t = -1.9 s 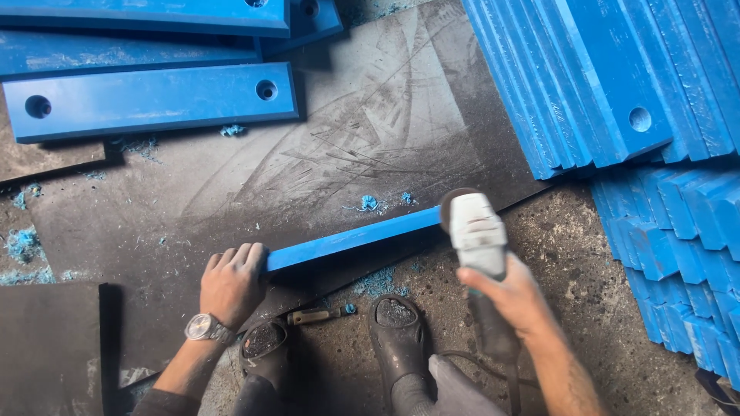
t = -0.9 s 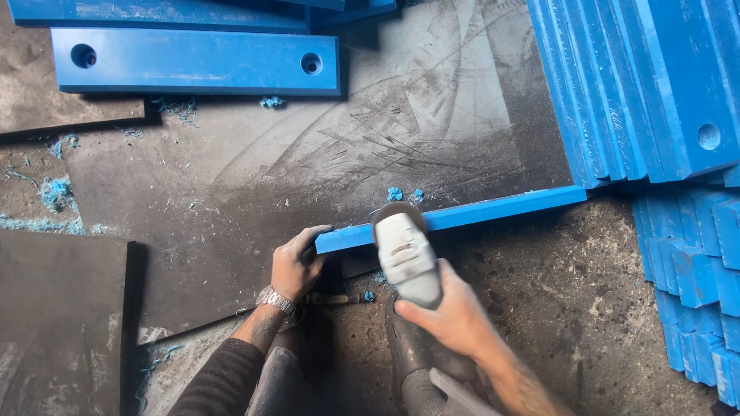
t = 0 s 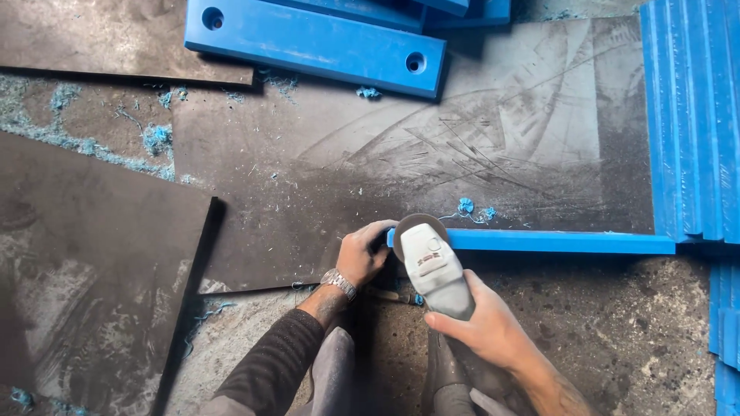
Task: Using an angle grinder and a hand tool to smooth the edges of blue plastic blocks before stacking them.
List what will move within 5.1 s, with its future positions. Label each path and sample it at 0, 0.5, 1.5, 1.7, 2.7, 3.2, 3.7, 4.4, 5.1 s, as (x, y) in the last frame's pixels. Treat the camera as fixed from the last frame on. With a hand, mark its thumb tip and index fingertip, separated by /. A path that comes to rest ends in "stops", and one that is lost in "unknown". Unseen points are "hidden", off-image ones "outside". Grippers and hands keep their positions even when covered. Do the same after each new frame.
white and green angle grinder: (443, 291) (491, 293) (567, 302) (558, 300) outside outside outside outside outside
blue plastic block with two holes: (532, 242) (530, 243) (511, 240) (486, 239) (700, 149) outside outside (737, 220) (739, 227)
left hand: (388, 245)/(395, 221) (389, 243)/(397, 220) (387, 249)/(398, 224) (366, 246)/(380, 222) (671, 172)/(710, 96) (717, 258)/outside (712, 262)/outside (700, 256)/outside (710, 266)/outside
right hand: (430, 317)/(446, 277) (479, 314)/(480, 280) (550, 313)/(541, 291) (525, 317)/(513, 290) (693, 393)/(674, 353) outside outside outside/(737, 370) outside

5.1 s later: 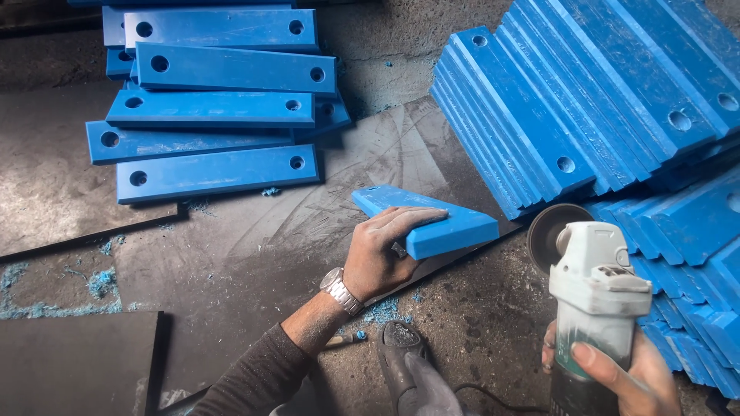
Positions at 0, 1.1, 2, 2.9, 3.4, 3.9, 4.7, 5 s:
white and green angle grinder: (593, 310) (566, 331) (505, 290) (508, 316) stops
blue plastic block with two holes: (428, 222) (312, 270) (328, 239) (335, 228) (318, 248) (312, 260) (319, 257) (318, 257)
hand deburring tool: (343, 339) (343, 339) (343, 339) (343, 339) (404, 296) (416, 239) (413, 227) (423, 246)
left hand: (434, 249)/(443, 213) (215, 347)/(233, 305) (274, 278)/(254, 255) (312, 267)/(311, 222) (291, 288)/(297, 243) (338, 278)/(330, 229) (348, 273)/(335, 225) (349, 273)/(334, 224)
right hand: (581, 353)/(572, 306) (579, 379)/(545, 340) (484, 322)/(513, 285) (347, 319)/(349, 300) (383, 288)/(387, 274) (410, 238)/(407, 223) (397, 224)/(411, 219) (405, 238)/(424, 239)

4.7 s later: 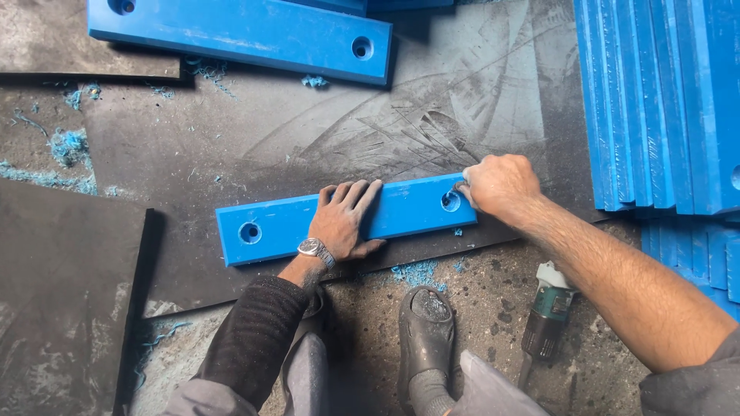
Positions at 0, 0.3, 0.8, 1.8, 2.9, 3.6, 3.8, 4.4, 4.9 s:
blue plastic block with two holes: (349, 217) (348, 217) (346, 217) (443, 218) (436, 217) (431, 223) (420, 225) (398, 212) (398, 206)
hand deburring tool: (464, 185) (470, 209) (473, 198) (404, 239) (373, 235) (417, 298) (408, 315) hidden hidden
left hand: (383, 244)/(377, 178) (383, 243)/(377, 177) (379, 243)/(374, 178) (342, 279)/(319, 215) (344, 273)/(320, 214) (335, 284)/(320, 220) (322, 296)/(310, 262) (293, 278)/(286, 217) (295, 269)/(284, 212)
right hand: (459, 193)/(478, 188) (465, 212)/(486, 217) (475, 192)/(458, 205) (384, 265)/(385, 242) (348, 238)/(358, 254) (394, 289)/(395, 304) (378, 308)/(391, 329) (483, 357)/(499, 328) (524, 368)/(504, 327)

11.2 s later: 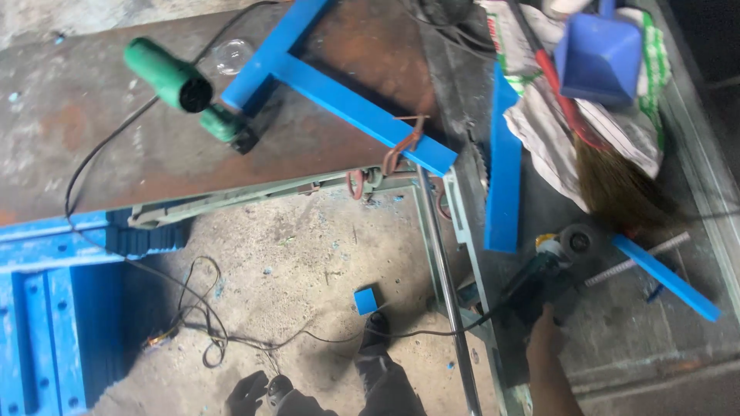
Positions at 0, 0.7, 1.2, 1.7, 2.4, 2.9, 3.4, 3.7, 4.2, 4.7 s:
left hand: (263, 381)/(262, 374) (123, 52)/(130, 62) outside outside outside outside outside outside outside outside
right hand: (546, 299)/(539, 322) outside outside outside outside outside outside unknown

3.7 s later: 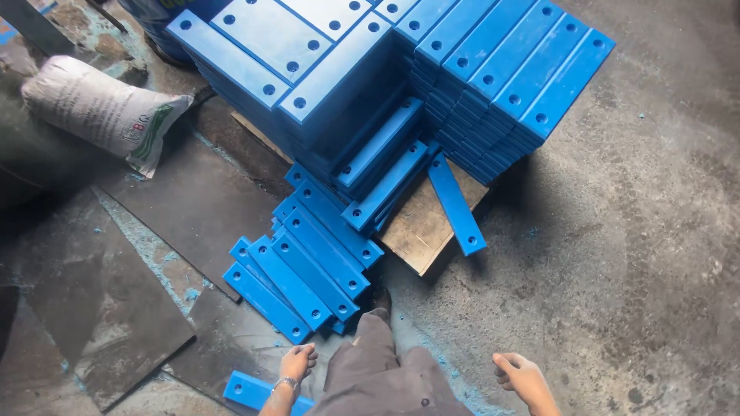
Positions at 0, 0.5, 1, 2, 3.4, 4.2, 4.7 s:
blue plastic block with two holes: (385, 185) (385, 185) (373, 199) (374, 197) stops
left hand: (316, 340)/(317, 343) (354, 292)/(355, 296) (350, 246)/(342, 253) (359, 248)/(347, 252) (343, 216)/(325, 211) (316, 216)/(318, 212) (316, 208)/(311, 211)
right hand: (496, 355)/(497, 361) (461, 236)/(464, 243) (417, 168)/(426, 170) (411, 167)/(420, 163) (397, 157)/(397, 160) (394, 146)/(383, 146) (392, 152)/(388, 154)

